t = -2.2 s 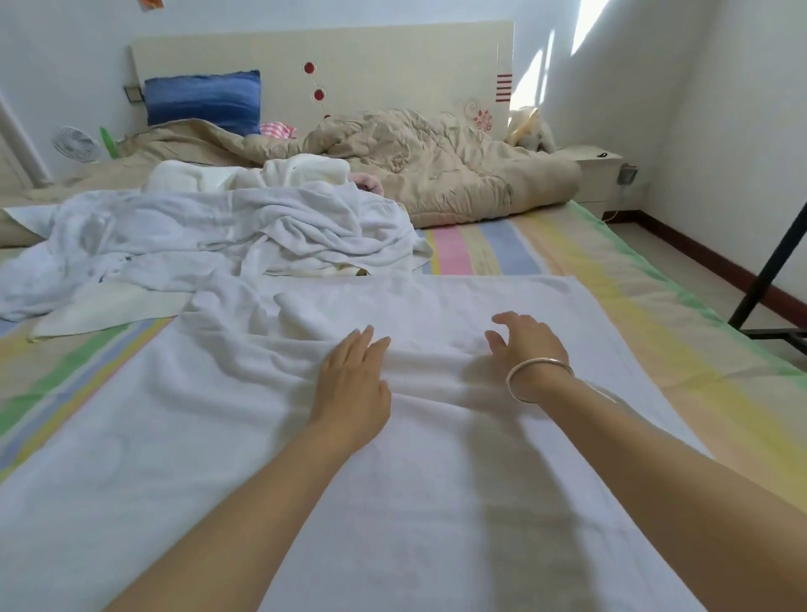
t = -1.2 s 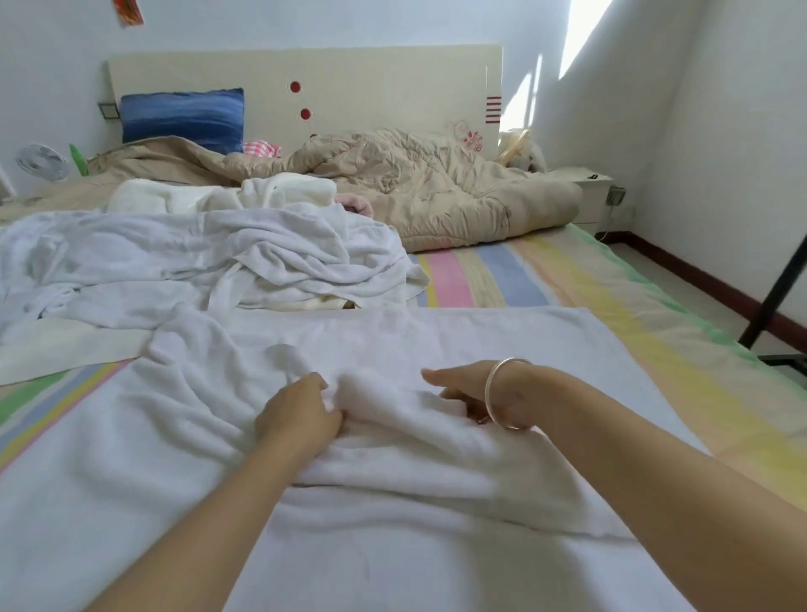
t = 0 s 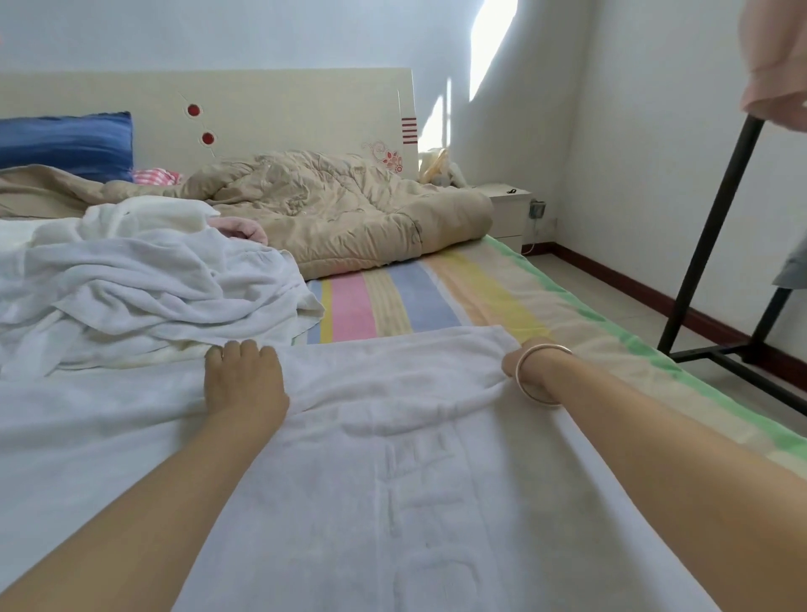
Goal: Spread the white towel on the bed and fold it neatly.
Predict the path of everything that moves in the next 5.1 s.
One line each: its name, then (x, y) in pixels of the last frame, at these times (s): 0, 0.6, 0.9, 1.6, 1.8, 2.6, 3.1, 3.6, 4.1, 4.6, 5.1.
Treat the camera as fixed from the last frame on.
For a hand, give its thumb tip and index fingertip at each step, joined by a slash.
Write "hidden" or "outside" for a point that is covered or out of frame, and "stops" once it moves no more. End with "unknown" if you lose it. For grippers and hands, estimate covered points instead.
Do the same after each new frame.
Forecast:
white towel: (315, 505) (334, 483) (336, 465) (345, 475) (342, 480) (248, 608) outside outside (188, 483) (73, 499) (91, 496)
left hand: (278, 379)/(268, 368) (240, 356)/(241, 351) (247, 354)/(236, 355) (281, 353)/(266, 368) (277, 353)/(263, 364) outside/(564, 534) outside outside outside outside outside
right hand: (513, 362)/(521, 370) (495, 330)/(506, 359) (498, 332)/(507, 343) (483, 328)/(505, 339) (481, 325)/(502, 331) (622, 506)/(640, 523) (656, 526)/(665, 487) (185, 525)/(251, 461) outside/(21, 409) outside outside/(5, 339)

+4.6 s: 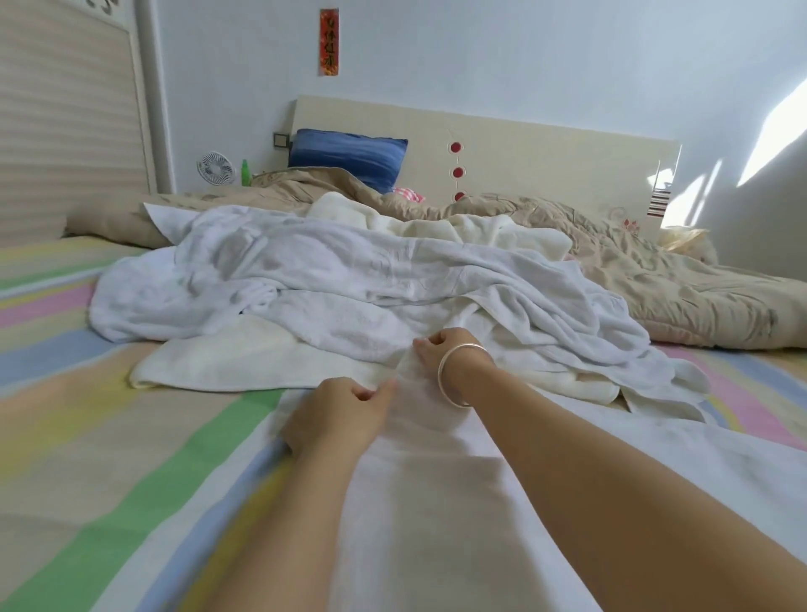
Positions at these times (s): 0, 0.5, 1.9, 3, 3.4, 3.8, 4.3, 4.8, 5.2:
white towel: (504, 505) (484, 501) (543, 513) hidden hidden hidden hidden hidden hidden
left hand: (393, 377)/(366, 419) (379, 381)/(358, 397) (411, 377)/(425, 370) outside unknown
right hand: (419, 342)/(425, 359) (405, 331)/(417, 313) (504, 376)/(499, 369) unknown

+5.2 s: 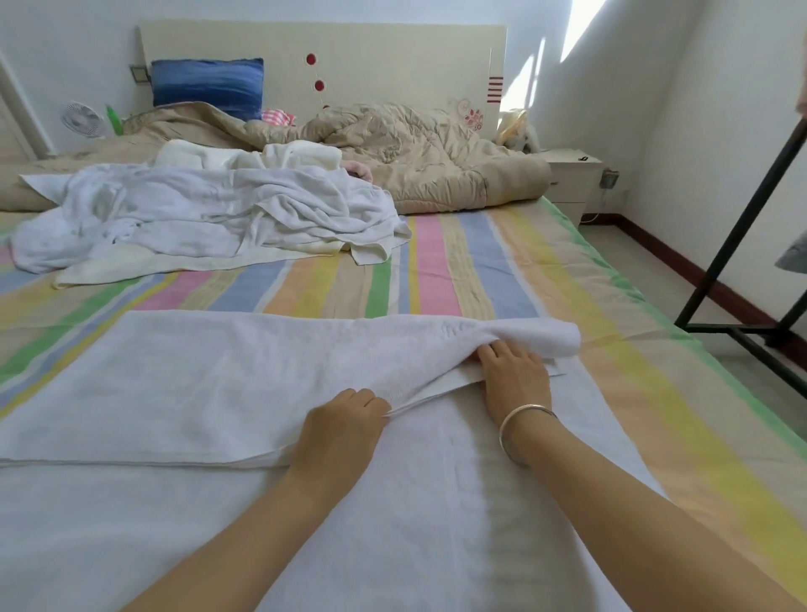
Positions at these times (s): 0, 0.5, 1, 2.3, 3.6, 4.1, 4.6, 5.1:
white towel: (277, 448) (291, 480) (350, 526) (218, 525) outside (282, 509) (301, 406) (304, 412)
left hand: (374, 436)/(375, 430) (378, 483)/(400, 475) (341, 484)/(360, 474) outside outside outside (79, 298)/(81, 310) (135, 337)/(120, 313)
right hand: (496, 372)/(482, 361) (619, 490)/(593, 477) (651, 502)/(619, 486) outside/(9, 499) outside (276, 524)/(299, 531) (311, 294)/(332, 296) (323, 328)/(331, 314)

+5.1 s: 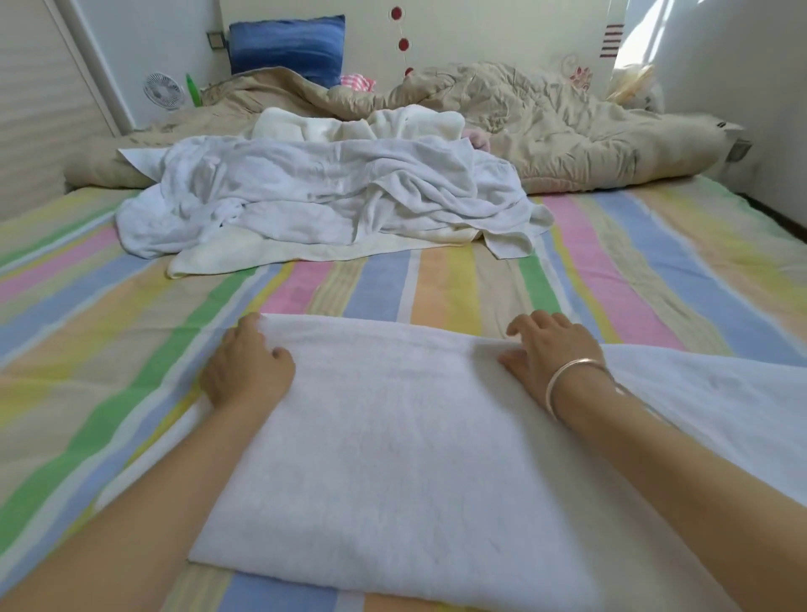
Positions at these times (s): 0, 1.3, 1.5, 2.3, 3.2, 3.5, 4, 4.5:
white towel: (479, 454) (565, 468) (550, 474) (565, 466) (477, 456) (450, 459) (460, 457) (445, 458)
left hand: (275, 347)/(255, 315) (655, 421)/(640, 368) (650, 389)/(617, 333) outside/(795, 459) (438, 428)/(469, 442) (501, 418)/(488, 407) (531, 411)/(503, 420) (502, 421)/(458, 370)
right hand: (501, 346)/(506, 326) outside outside outside (524, 431)/(514, 419) (585, 470)/(564, 478) (684, 491)/(606, 417) (593, 479)/(564, 422)

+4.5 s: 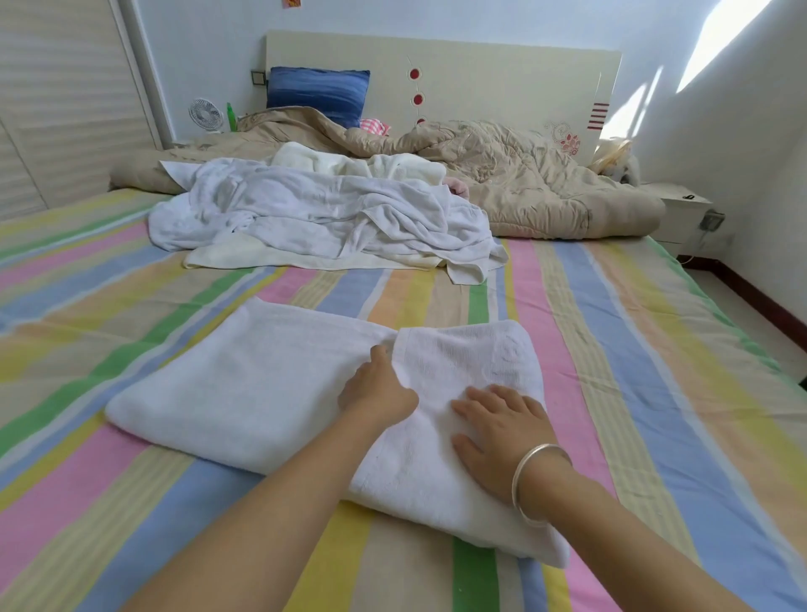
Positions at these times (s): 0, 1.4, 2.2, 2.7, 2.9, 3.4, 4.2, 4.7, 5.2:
white towel: (359, 410) (357, 408) (362, 410) (453, 403) (460, 419) (463, 420) (449, 420) (411, 436) (398, 428)
left hand: (407, 391)/(386, 355) (267, 419)/(281, 405) (208, 351)/(215, 358) (499, 392)/(506, 377) (489, 482)/(525, 455) (430, 385)/(426, 349) (375, 431)/(356, 384) (327, 401)/(311, 360) (398, 470)/(425, 412)
right hand: (451, 427)/(449, 395) (338, 426)/(371, 391) (378, 401)/(384, 385) (583, 357)/(523, 371) (560, 380)/(536, 398) (526, 389)/(521, 386) (502, 384)/(526, 347) (517, 449)/(525, 462) (547, 384)/(498, 391)

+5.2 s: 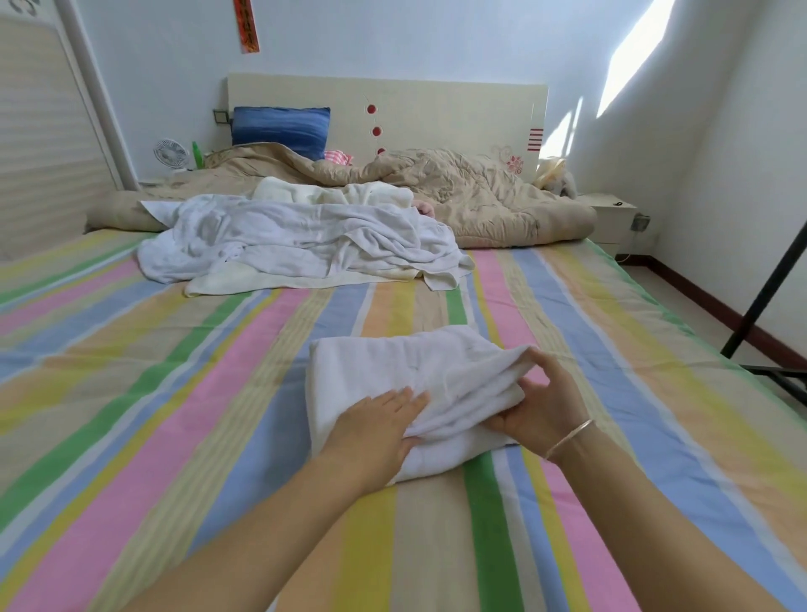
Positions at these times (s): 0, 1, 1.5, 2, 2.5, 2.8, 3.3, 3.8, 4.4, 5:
white towel: (410, 397) (415, 405) (382, 446) (371, 466) outside outside hidden hidden hidden hidden
left hand: (415, 425)/(430, 380) (347, 408)/(307, 423) (297, 426)/(303, 436) (305, 422)/(291, 442) outside outside unknown
right hand: (517, 344)/(482, 359) (488, 385)/(498, 395) (470, 467)/(475, 476) (440, 465)/(467, 458) (128, 459)/(169, 437) outside outside outside outside outside

